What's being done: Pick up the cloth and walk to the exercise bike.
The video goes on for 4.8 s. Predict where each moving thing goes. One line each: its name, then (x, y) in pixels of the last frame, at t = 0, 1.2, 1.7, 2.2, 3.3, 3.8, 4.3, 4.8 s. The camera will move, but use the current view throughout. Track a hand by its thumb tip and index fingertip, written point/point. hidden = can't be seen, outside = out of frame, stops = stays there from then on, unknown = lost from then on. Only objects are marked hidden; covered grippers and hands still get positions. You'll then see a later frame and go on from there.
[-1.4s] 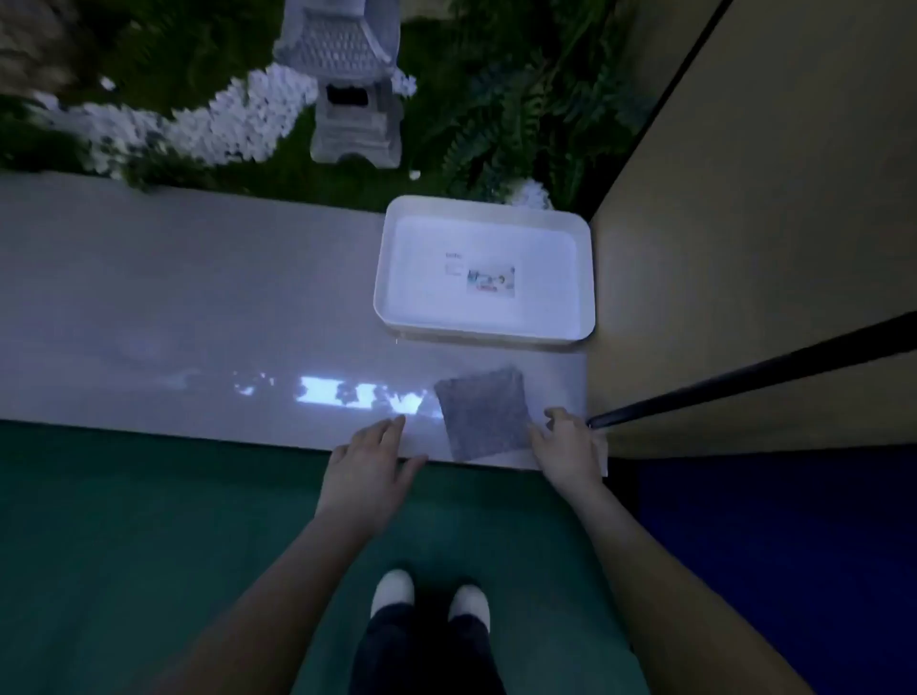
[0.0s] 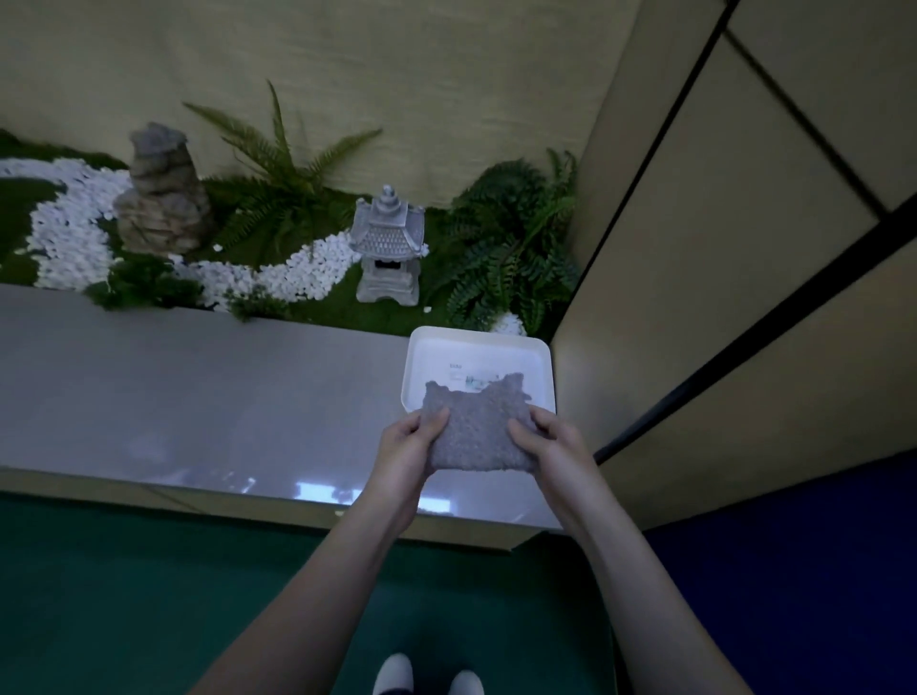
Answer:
gray cleaning cloth: (479, 427) (363, 546) outside outside hidden hidden hidden hidden
left hand: (448, 409)/(459, 409) (337, 640)/(304, 595) outside unknown
right hand: (504, 418)/(494, 406) (362, 532)/(364, 541) outside unknown

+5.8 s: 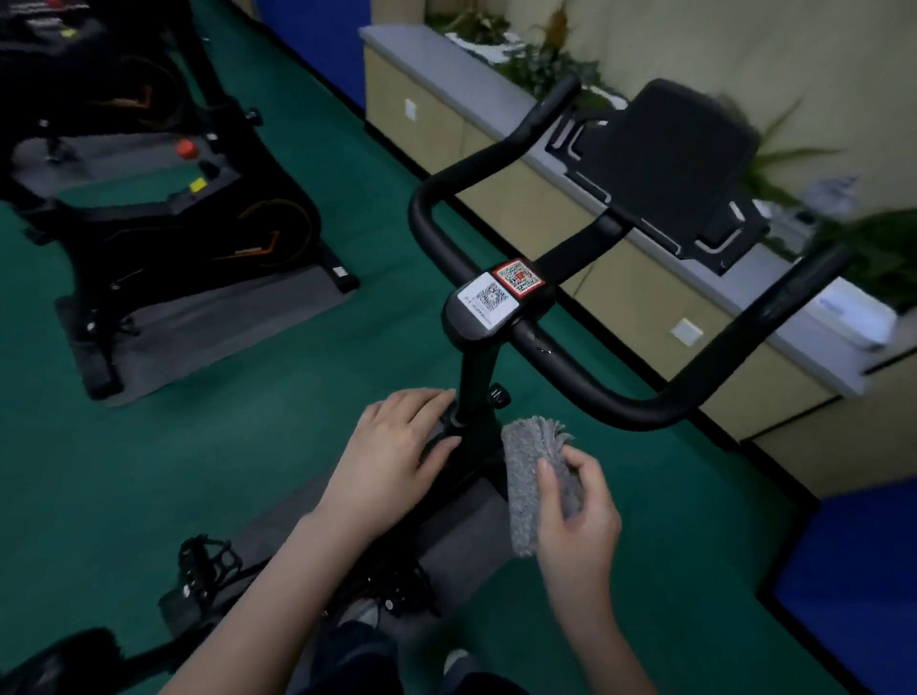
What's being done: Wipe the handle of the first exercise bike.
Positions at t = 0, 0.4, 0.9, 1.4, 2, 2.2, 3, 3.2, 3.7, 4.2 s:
gray cleaning cloth: (533, 480) (558, 348) (547, 300) (546, 307) (558, 349) (580, 365) (599, 359) (588, 414) (488, 404) (515, 401)
left hand: (457, 438)/(450, 390) (477, 335)/(483, 302) (492, 308)/(499, 282) (502, 316)/(512, 285) (506, 336)/(519, 291) (506, 334)/(520, 291) (506, 332)/(520, 290) (506, 331)/(521, 291) (498, 315)/(521, 293) (497, 312)/(519, 293)
right hand: (541, 465)/(547, 450) (572, 342)/(588, 330) (520, 316)/(539, 303) (529, 319)/(542, 304) (549, 308)/(544, 305) (565, 322)/(559, 327) (592, 375)/(614, 345) (579, 422)/(611, 414) (506, 400)/(525, 396) (535, 391)/(548, 387)

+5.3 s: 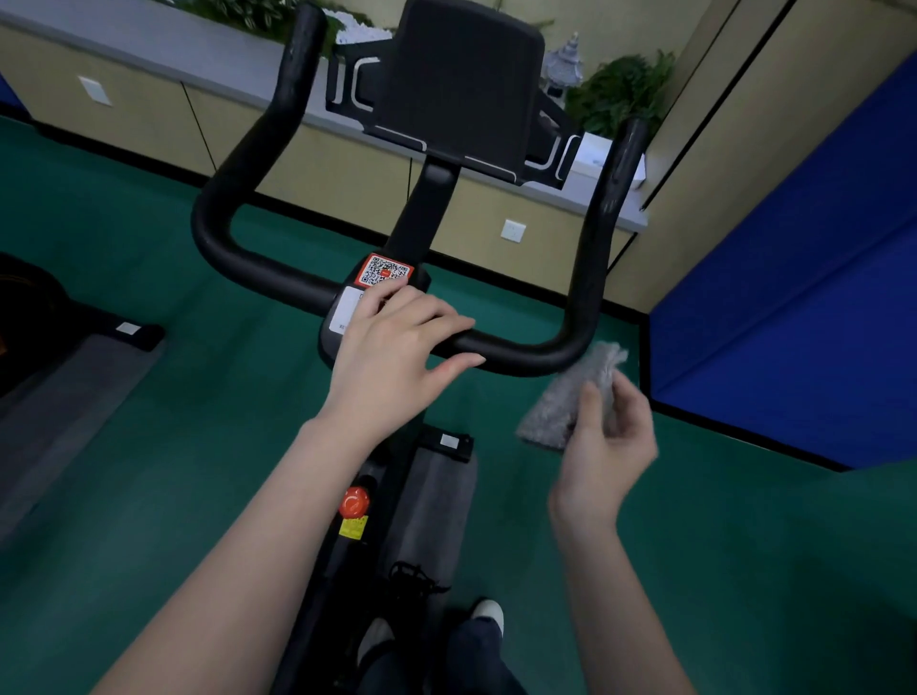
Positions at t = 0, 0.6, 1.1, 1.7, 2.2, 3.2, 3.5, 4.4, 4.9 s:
gray cleaning cloth: (569, 398) (555, 373) (568, 323) (593, 346) (541, 322) (537, 387) (534, 387) (594, 304) (550, 329)
left hand: (480, 348)/(466, 317) (479, 347)/(466, 315) (479, 346)/(465, 315) (478, 345)/(462, 316) (480, 344)/(465, 315) (478, 343)/(465, 314) (476, 343)/(463, 315) (547, 358)/(521, 343) (549, 361)/(522, 344)
right hand: (586, 386)/(602, 370) (547, 366)/(554, 348) (556, 327)/(547, 312) (525, 325)/(526, 332) (540, 330)/(529, 321) (547, 368)/(538, 345) (545, 367)/(538, 351) (587, 311)/(578, 299) (540, 313)/(532, 327)

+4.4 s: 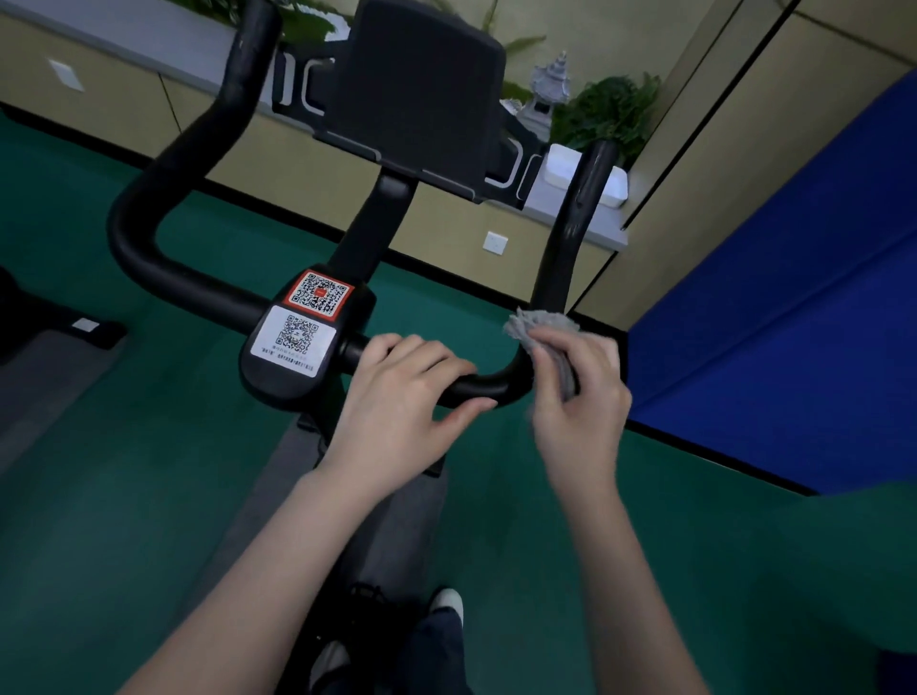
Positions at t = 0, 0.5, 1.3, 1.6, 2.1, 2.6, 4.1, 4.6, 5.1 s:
gray cleaning cloth: (545, 337) (499, 360) (563, 328) (570, 313) (573, 338) (548, 365) (521, 278) (517, 300) (522, 267)
left hand: (491, 393)/(469, 374) (495, 396)/(469, 375) (539, 377)/(510, 352) (540, 379)/(516, 347) (544, 374)/(518, 346) (547, 375)/(522, 346) (560, 344)/(530, 325) (558, 345)/(528, 325) (555, 349)/(525, 332)
right hand: (537, 344)/(528, 331) (490, 343)/(481, 356) (566, 328)/(566, 308) (577, 313)/(577, 297) (579, 333)/(589, 316) (559, 331)/(556, 319) (513, 277)/(507, 284) (510, 296)/(511, 303) (521, 255)/(513, 263)

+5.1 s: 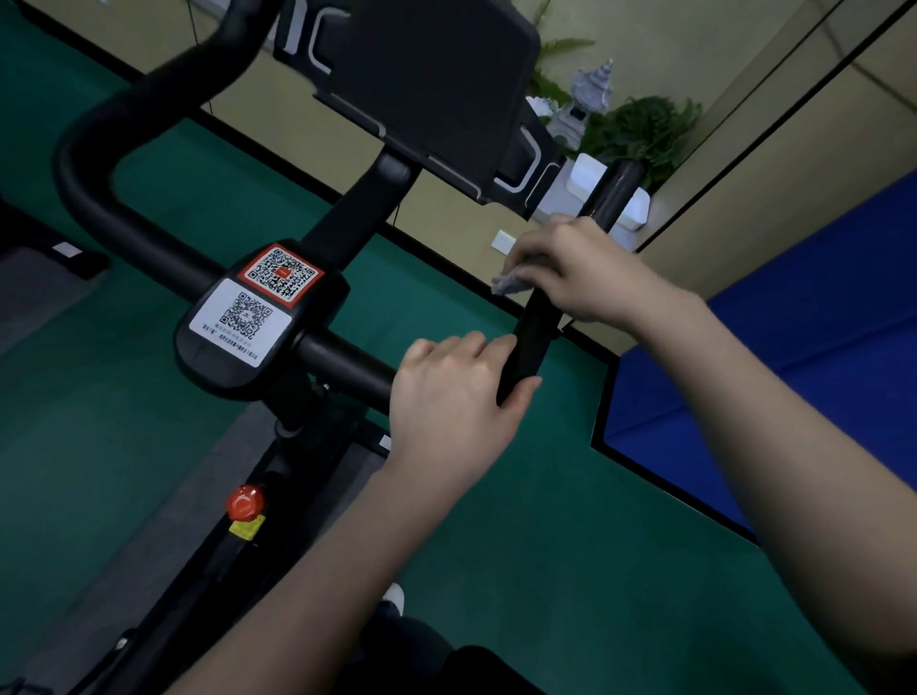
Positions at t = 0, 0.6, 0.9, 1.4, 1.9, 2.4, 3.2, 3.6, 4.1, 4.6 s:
gray cleaning cloth: (516, 281) (573, 280) (578, 302) (514, 340) (533, 372) (563, 328) (588, 297) (598, 266) (620, 217) (604, 185)
left hand: (533, 378)/(505, 353) (533, 377)/(508, 345) (533, 373)/(510, 343) (533, 369)/(509, 341) (568, 325)/(530, 281) (560, 303)/(545, 277) (562, 304)/(545, 278) (560, 302)/(544, 275) stops
right hand: (517, 267)/(508, 274) (573, 289)/(567, 273) (585, 306)/(589, 290) (538, 333)/(524, 322) (540, 329)/(522, 314) (570, 310)/(575, 294) (581, 293)/(597, 277) (585, 269)/(594, 256) (604, 225)/(610, 212) (601, 206)/(594, 202)

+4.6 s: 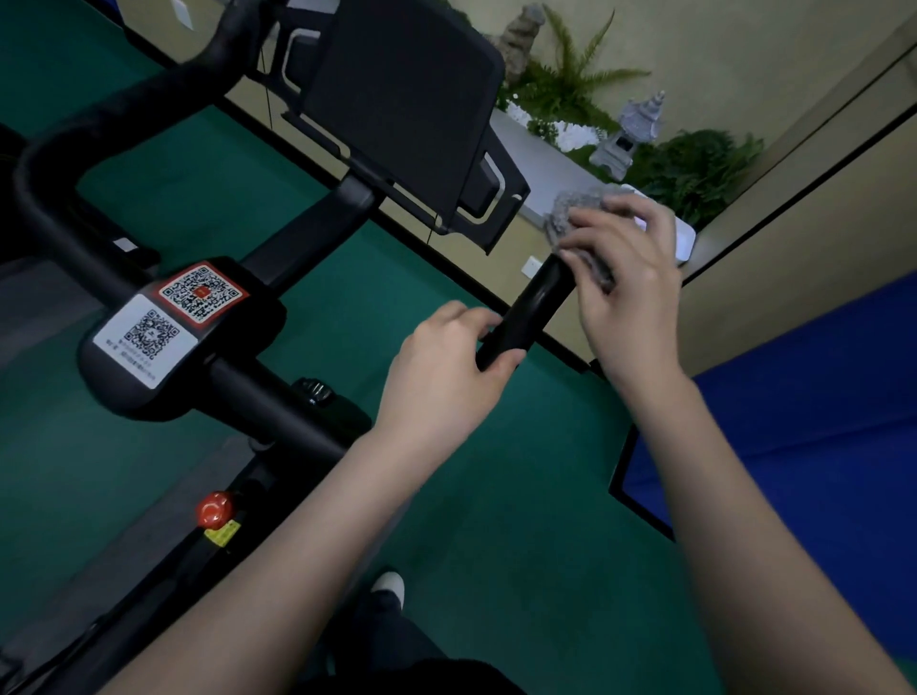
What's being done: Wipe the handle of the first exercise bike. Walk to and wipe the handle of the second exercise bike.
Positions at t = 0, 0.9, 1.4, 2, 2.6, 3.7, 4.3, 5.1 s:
gray cleaning cloth: (576, 224) (502, 292) (544, 222) (624, 195) (595, 253) (561, 358) (623, 442) (819, 679)
left hand: (523, 343)/(506, 317) (523, 344)/(504, 317) (545, 318)/(513, 284) (551, 311)/(545, 261) (550, 315)/(546, 262) (542, 325)/(532, 291) (574, 385)/(569, 331) (673, 578)/(665, 515)
right hand: (571, 246)/(566, 241) (504, 281)/(505, 280) (544, 210)/(549, 206) (631, 168)/(618, 170) (620, 232)/(599, 220) (562, 339)/(564, 321) (640, 437)/(640, 413) (834, 680)/(827, 665)

